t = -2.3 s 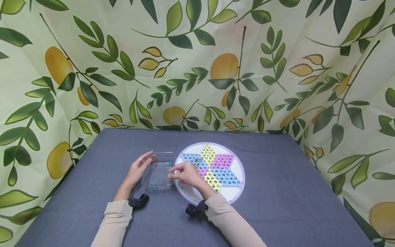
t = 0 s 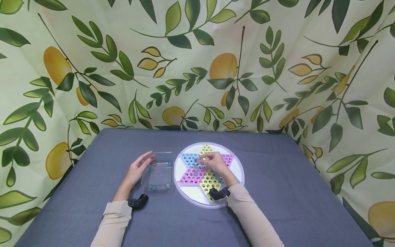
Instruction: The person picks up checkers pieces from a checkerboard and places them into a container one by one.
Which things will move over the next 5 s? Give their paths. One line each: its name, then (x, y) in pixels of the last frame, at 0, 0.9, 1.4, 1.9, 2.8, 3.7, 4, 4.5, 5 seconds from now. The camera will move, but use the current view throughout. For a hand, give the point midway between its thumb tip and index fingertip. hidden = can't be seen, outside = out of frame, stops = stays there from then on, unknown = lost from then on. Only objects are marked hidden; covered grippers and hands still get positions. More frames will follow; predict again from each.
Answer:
clear glass marble: (201, 161) (200, 159) (201, 160) (201, 159) (198, 157) (185, 161) (182, 163) (178, 165) (172, 168)
right hand: (200, 161) (200, 161) (200, 162) (201, 161) (198, 159) (185, 164) (182, 165) (178, 167) (172, 171)

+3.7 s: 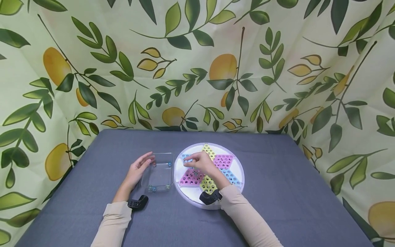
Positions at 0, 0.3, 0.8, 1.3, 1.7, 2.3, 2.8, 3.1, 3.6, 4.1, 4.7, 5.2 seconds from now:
clear glass marble: (185, 162) (182, 163) (178, 165) (172, 169) stops
right hand: (185, 164) (182, 166) (178, 168) (172, 172) (169, 174) (168, 173) (173, 173) (179, 173) (189, 173) (194, 174) stops

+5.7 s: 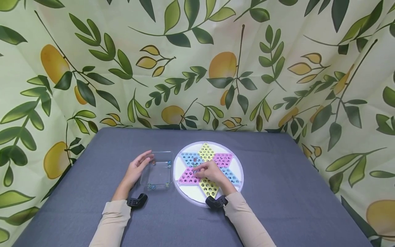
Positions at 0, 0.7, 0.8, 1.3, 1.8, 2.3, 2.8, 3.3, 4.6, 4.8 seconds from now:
yellow-green glass marble: (195, 172) (196, 170) (196, 170) (191, 170) (185, 171) (178, 172) (172, 173) (169, 174) (165, 165) (165, 165)
right hand: (195, 175) (196, 172) (196, 172) (191, 172) (185, 173) (178, 174) (172, 176) (168, 177) (169, 175) (172, 174)

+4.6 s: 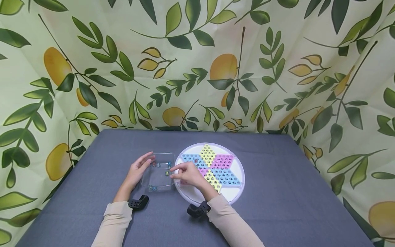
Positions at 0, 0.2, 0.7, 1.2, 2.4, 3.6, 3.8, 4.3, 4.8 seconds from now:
green glass marble: (196, 166) (196, 166) (196, 166) (196, 166) (196, 166) (196, 166) (196, 166) (195, 164) (186, 166)
right hand: (170, 176) (173, 175) (181, 170) (186, 169) (196, 167) (197, 169) (197, 168) (195, 165) (186, 169)

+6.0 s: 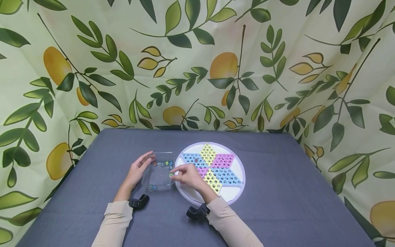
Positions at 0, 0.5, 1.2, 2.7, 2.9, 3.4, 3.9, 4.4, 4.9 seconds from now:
green glass marble: (172, 175) (153, 179) stops
right hand: (171, 178) (171, 177) (180, 170) (196, 161) (195, 162) (197, 162) (197, 162) (197, 161) (195, 160)

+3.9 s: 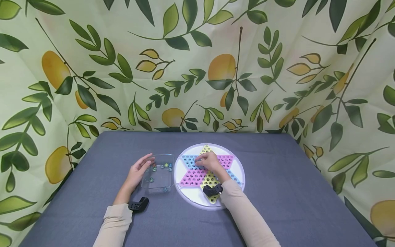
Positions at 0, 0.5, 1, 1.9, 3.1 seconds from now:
red glass marble: (197, 161) (197, 160) (194, 159) (184, 162) (171, 170)
right hand: (197, 163) (197, 162) (194, 161) (183, 164) (171, 173)

